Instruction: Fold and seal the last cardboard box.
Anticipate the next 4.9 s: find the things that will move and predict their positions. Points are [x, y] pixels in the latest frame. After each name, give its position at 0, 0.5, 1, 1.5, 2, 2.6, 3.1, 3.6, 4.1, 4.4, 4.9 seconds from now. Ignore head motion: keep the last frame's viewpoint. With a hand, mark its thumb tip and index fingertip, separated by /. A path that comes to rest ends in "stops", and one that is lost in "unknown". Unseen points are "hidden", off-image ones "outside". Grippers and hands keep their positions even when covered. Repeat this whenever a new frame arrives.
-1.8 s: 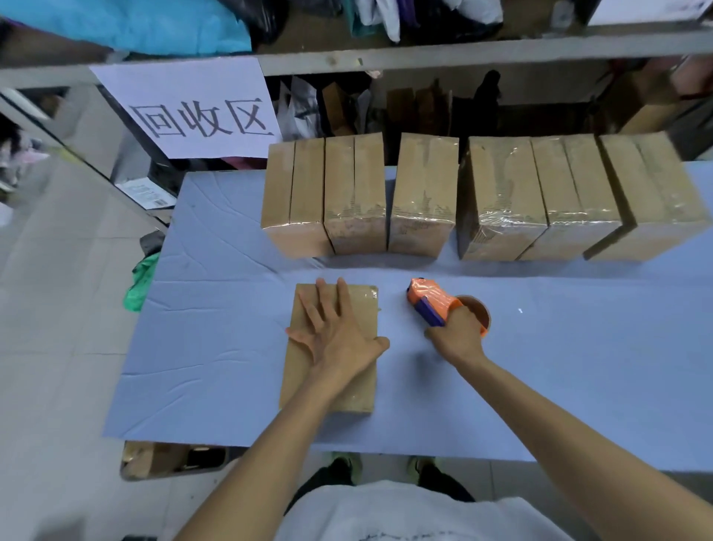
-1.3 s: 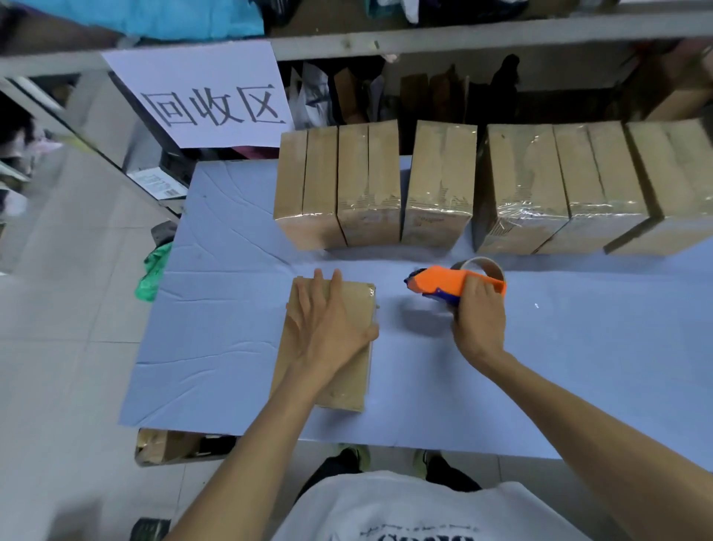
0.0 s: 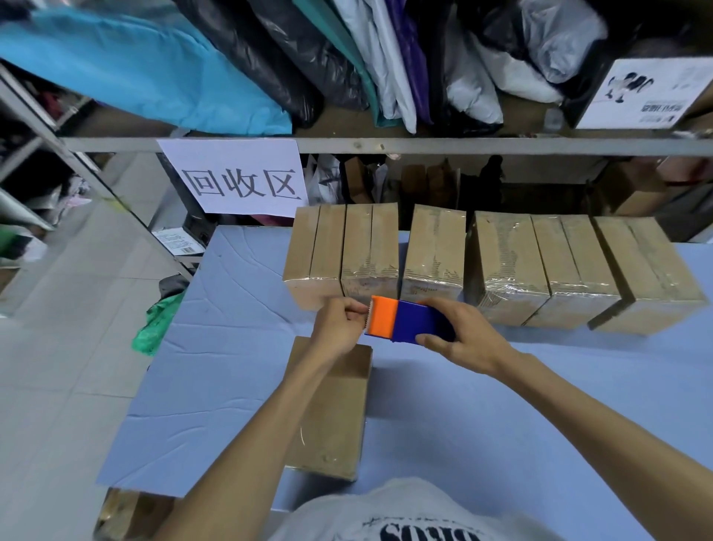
brown cardboard box: [329, 407] [329, 407] [329, 407] [329, 407] [329, 407] [329, 407] [324, 406] [363, 391] [347, 392] [336, 399] [335, 392]
orange and blue tape dispenser: [410, 321] [411, 326] [448, 343] [453, 344] [448, 341] [446, 340] [446, 352] [450, 330] [409, 330] [394, 328] [403, 329]
left hand: [359, 312]/[366, 310] [371, 321]/[368, 322] [352, 342]/[348, 343] [366, 339]/[356, 339] [364, 346]/[356, 340] [366, 340]/[359, 333] [383, 376]/[343, 336] [383, 352]/[366, 329] [344, 350]/[338, 314] [381, 380]/[339, 319] [372, 379]/[347, 323]
right hand: [411, 335]/[413, 306] [400, 345]/[410, 303] [437, 360]/[449, 324] [443, 358]/[456, 323] [437, 356]/[450, 322] [438, 357]/[451, 324] [437, 366]/[451, 335] [439, 346]/[453, 311] [386, 340]/[412, 314] [373, 338]/[399, 312] [389, 345]/[405, 316]

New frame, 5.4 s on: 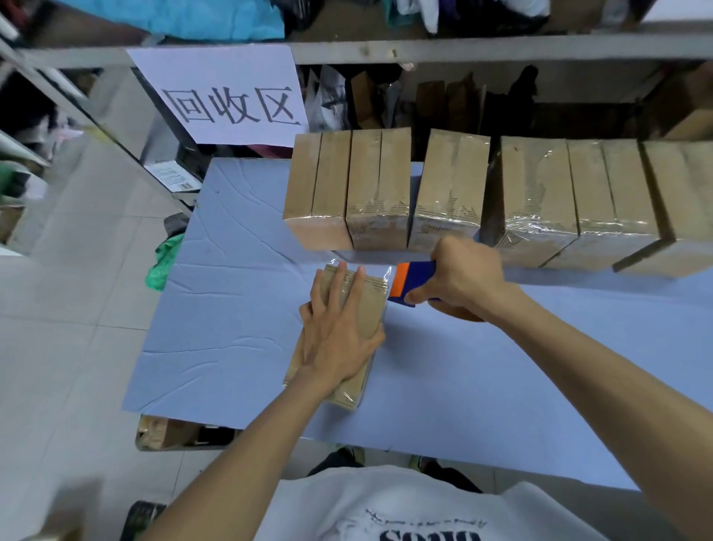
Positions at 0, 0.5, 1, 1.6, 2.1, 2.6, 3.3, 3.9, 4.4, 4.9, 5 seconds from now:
brown cardboard box: [341, 337] [338, 336] [336, 339] [369, 332] [376, 321] [381, 315] [380, 311] [380, 313] [383, 312] [380, 282] [381, 285]
orange and blue tape dispenser: [432, 286] [455, 294] [453, 318] stops
left hand: [380, 325]/[357, 267] [379, 324]/[356, 267] [380, 325]/[331, 264] [379, 281]/[339, 248] [347, 252]/[334, 252] [352, 249]/[342, 247] [358, 252]/[359, 243] [360, 245]/[354, 251] [357, 245]/[357, 254] [353, 244]/[352, 252] [352, 250]/[352, 259]
right hand: [413, 294]/[437, 269] [467, 326]/[458, 291] [394, 301]/[394, 304] [409, 271]/[413, 288] [409, 261]/[409, 262] [411, 249]/[418, 248] [412, 255]/[418, 248] [414, 258]/[419, 255] [413, 245]/[421, 254] [408, 243]/[418, 251] [408, 248]/[416, 257]

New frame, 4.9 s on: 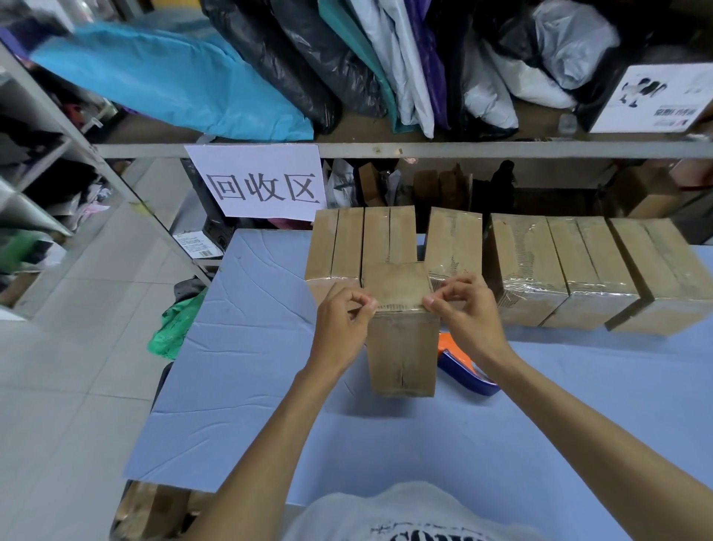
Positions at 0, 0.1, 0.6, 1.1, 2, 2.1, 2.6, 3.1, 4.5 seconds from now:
brown cardboard box: [401, 330] [402, 333] [403, 334] [405, 336] [408, 332] [407, 332] [367, 352] [339, 361] [267, 250]
left hand: [374, 299]/[374, 305] [373, 304]/[374, 311] [378, 320]/[369, 314] [393, 320]/[373, 307] [392, 329]/[376, 307] [391, 331]/[375, 306] [350, 333]/[343, 312] [322, 330]/[317, 310] [259, 261]/[253, 236]
right hand: [422, 298]/[431, 305] [422, 302]/[429, 310] [424, 319]/[433, 313] [413, 320]/[427, 303] [424, 329]/[423, 321] [427, 330]/[428, 328] [385, 327]/[398, 333] [353, 349]/[366, 322] [268, 266]/[288, 243]

